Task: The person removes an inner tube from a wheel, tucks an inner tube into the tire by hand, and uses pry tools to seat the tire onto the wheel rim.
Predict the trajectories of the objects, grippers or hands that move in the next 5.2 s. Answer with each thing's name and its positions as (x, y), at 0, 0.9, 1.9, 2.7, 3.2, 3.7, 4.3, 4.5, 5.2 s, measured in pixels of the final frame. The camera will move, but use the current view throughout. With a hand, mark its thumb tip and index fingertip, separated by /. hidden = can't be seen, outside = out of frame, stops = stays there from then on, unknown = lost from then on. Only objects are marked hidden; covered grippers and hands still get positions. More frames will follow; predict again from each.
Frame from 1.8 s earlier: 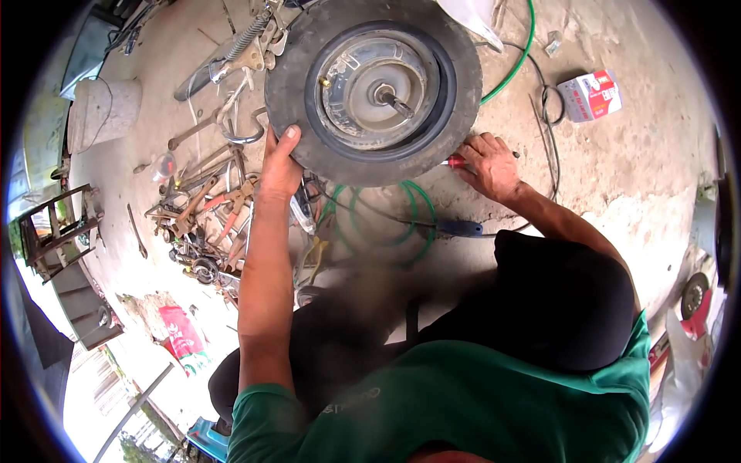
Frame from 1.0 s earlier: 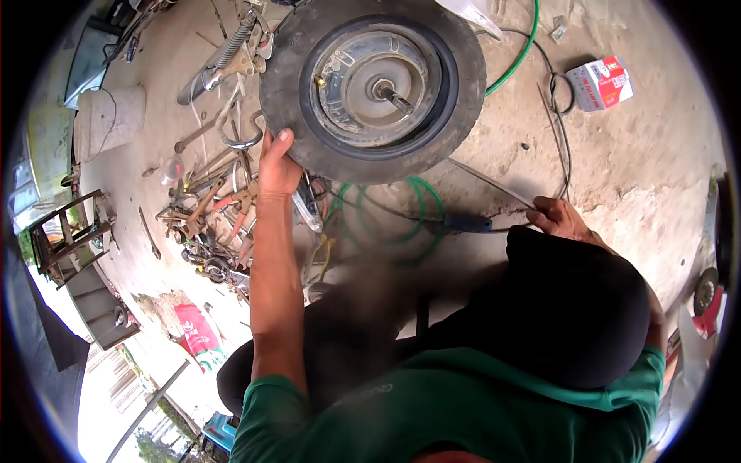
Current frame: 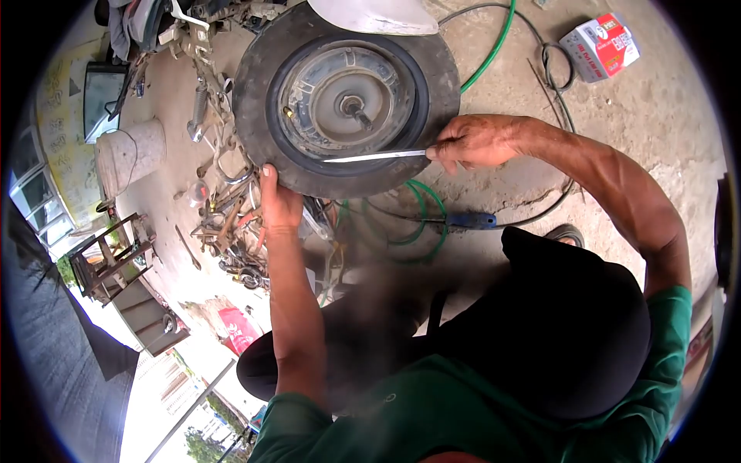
black tire on metal hub wheel: (347, 98) (351, 100) (335, 110) (341, 107) (332, 112) (333, 112) (336, 111) (341, 108) (353, 107)
metal tire lever with red handle: (399, 154) (376, 224) (336, 232) (379, 221) (440, 181) (429, 127) (438, 153) (442, 163) (459, 178)
left hand: (265, 166)/(273, 146) (277, 164)/(284, 137) (281, 157)/(280, 134) (307, 163)/(294, 141) (300, 165)/(287, 141) (300, 167)/(289, 140) (302, 164)/(288, 139) (304, 162)/(290, 138) (306, 156)/(292, 129)
right hand: (428, 158)/(459, 175) (367, 261)/(399, 291) (302, 279)/(317, 290) (352, 275)/(367, 281) (452, 189)/(443, 176) (456, 121)/(440, 117) (446, 167)/(448, 159) (450, 183)/(455, 188) (474, 220)/(475, 211)

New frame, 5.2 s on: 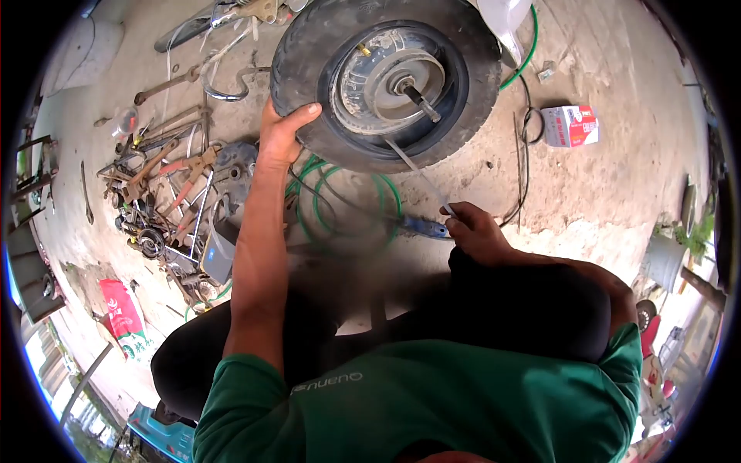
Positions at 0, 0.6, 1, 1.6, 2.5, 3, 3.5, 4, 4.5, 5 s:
black tire on metal hub wheel: (389, 83) (380, 73) (381, 72) (379, 73) (381, 69) (373, 74) stops
metal tire lever with red handle: (428, 185) (414, 188) (433, 183) (517, 170) (476, 173) stops
left hand: (318, 106)/(307, 75) (309, 101)/(296, 73) (310, 103)/(300, 72) (304, 99)/(297, 69) (300, 95)/(297, 68) (291, 89)/(288, 63) (298, 90)/(279, 93) (290, 89)/(259, 107) (290, 89)/(274, 107) (447, 199)/(414, 215)
right hand: (447, 223)/(443, 217) (411, 225)/(416, 228) (444, 219)/(450, 224) (517, 199)/(526, 184) (459, 36)/(448, 29) (457, 53)/(447, 43) (460, 57)/(452, 48) (446, 52)/(431, 51) (452, 44)/(434, 46) (455, 54)/(438, 48)

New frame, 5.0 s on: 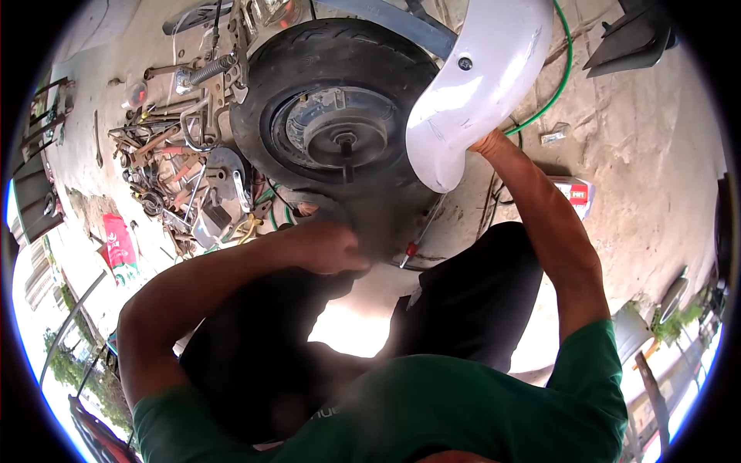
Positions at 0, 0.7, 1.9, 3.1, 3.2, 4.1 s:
black tire on metal hub wheel: (338, 119) (331, 119) (354, 115) (359, 114) (356, 114) (362, 110)
metal tire lever with red handle: (425, 227) (434, 208) (298, 192) (308, 147) (308, 147) (343, 186)
left hand: (364, 263)/(337, 265) (423, 225)/(420, 223) (271, 219)/(273, 209) (295, 164)/(289, 158) (296, 164)/(290, 157) (353, 192)/(358, 207)
right hand: (434, 109)/(423, 94) (427, 92)/(413, 87) (460, 99)/(447, 93) (448, 123)/(447, 93) (447, 117)/(443, 94) (456, 119)/(449, 98)

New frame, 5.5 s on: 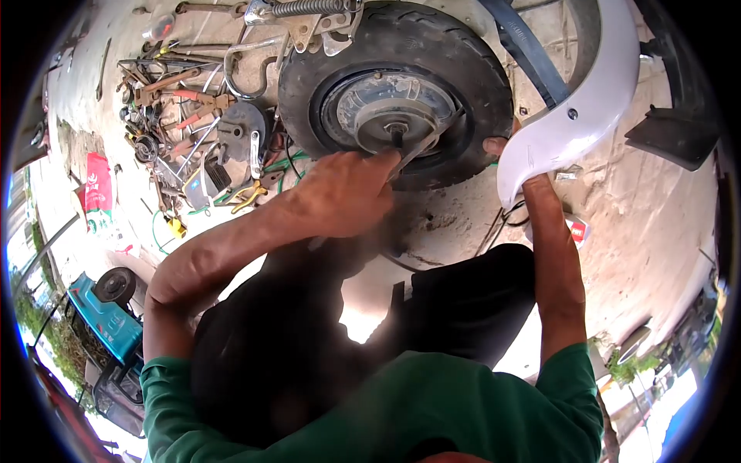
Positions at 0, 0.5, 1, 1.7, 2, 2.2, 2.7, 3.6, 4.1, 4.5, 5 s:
metal tire lever with red handle: (405, 161) (282, 177) stops
left hand: (377, 193)/(384, 168) (267, 189)/(271, 179) (387, 137)/(363, 85) (364, 138)/(368, 85) (368, 139)/(373, 87) (366, 133)/(375, 89) (355, 125)/(372, 93) (305, 80)/(278, 50) (335, 68)/(333, 55) (349, 57)/(319, 47) (349, 63)/(321, 44)
right hand: (486, 142)/(494, 108) (513, 126)/(489, 119) (446, 218)/(462, 166) (384, 138)/(391, 76) (379, 142)/(387, 79) (386, 142)/(385, 86) (377, 90)/(384, 79) (374, 85)/(379, 96) (375, 90)/(390, 87) (373, 102)/(396, 85) (441, 106)/(504, 63)

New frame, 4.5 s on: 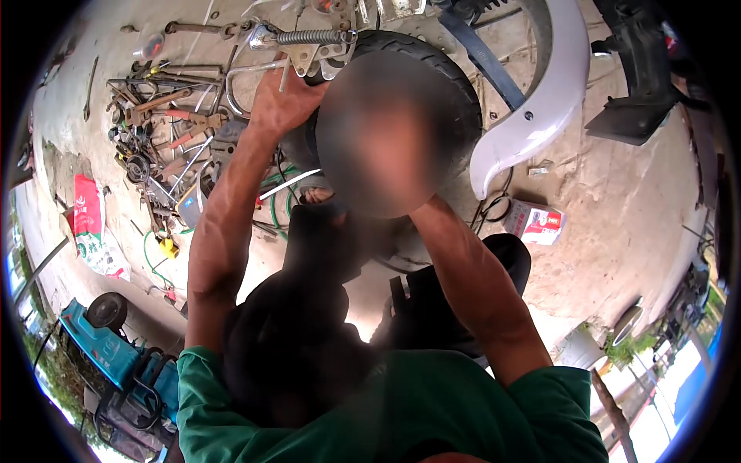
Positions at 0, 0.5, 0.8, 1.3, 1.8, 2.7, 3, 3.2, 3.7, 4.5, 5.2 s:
black tire on metal hub wheel: (380, 118) (376, 115) (380, 111) (390, 114) (386, 118) (389, 117) (389, 116) (390, 115) (390, 112) (403, 118) (396, 120)
left hand: (338, 78)/(310, 69) (337, 84)/(311, 66) (337, 89)/(310, 71) (347, 85)/(319, 70) (350, 86)/(316, 77) (346, 86)/(320, 71) (348, 85)/(316, 75) (351, 86)/(317, 70) (349, 83)/(318, 61) (411, 96)/(443, 43) (423, 93)/(436, 37)
right hand: (361, 118)/(379, 101) (420, 119)/(471, 78) (419, 119)/(478, 84) (425, 145)/(479, 107) (436, 195)/(470, 165) (448, 134)/(465, 86) (454, 121)/(461, 85) (454, 117)/(466, 85) (455, 118)/(463, 85) (457, 108)/(462, 80) (457, 98)/(457, 75)

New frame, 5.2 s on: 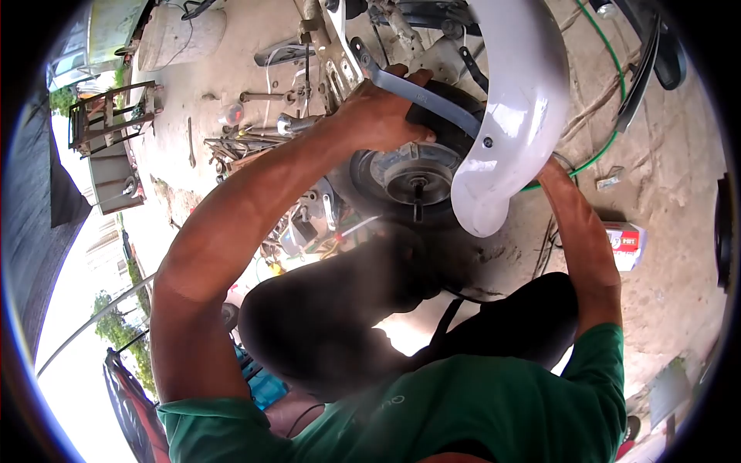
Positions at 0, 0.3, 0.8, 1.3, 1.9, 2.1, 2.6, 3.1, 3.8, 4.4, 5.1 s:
metal tire lever with red handle: (350, 230) (350, 230) (350, 230) (350, 230) (350, 230) (350, 230) (350, 230) (350, 230) (353, 232) (362, 231) (442, 200)
left hand: (427, 134)/(426, 73) (429, 128)/(415, 79) (435, 121)/(423, 74) (454, 127)/(440, 78) (443, 115)/(436, 83) (444, 113)/(437, 86) (431, 113)/(438, 93) (453, 118)/(447, 87) (355, 241)/(355, 226) (335, 250)/(333, 241) (375, 212)/(386, 209)
right hand: (472, 126)/(473, 100) (473, 126)/(474, 103) (479, 124)/(478, 105) (486, 133)/(486, 116) (482, 146)/(492, 131) (481, 146)/(490, 132) (496, 142)/(504, 126) (482, 131)/(473, 117) (489, 136)/(489, 122) (486, 148)/(490, 115) (478, 152)/(480, 115)

